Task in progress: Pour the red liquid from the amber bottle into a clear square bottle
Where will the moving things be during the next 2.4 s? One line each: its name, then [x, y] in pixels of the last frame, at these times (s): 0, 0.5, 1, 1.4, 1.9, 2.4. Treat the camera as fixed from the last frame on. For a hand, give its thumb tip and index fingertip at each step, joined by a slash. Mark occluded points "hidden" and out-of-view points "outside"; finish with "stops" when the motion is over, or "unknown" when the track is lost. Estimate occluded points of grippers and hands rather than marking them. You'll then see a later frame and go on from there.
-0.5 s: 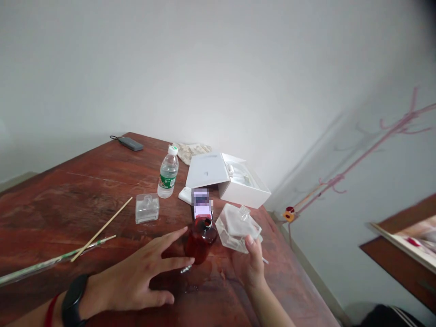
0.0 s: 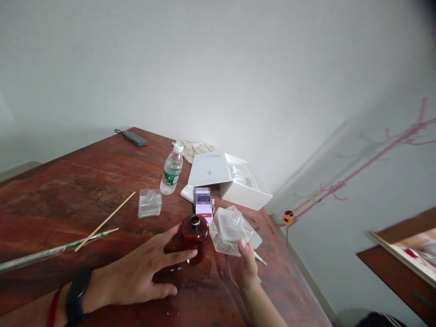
amber bottle: [190, 239] [185, 238] [185, 236] [186, 236] [184, 232] [181, 228]
large clear square bottle: [231, 232] [224, 235] stops
left hand: [169, 291]/[194, 254] [169, 265]/[193, 246] [169, 259]/[193, 247] [169, 257]/[192, 248] [167, 251]/[191, 244] [169, 253]/[188, 237]
right hand: [238, 239]/[234, 216] [234, 246]/[227, 219] stops

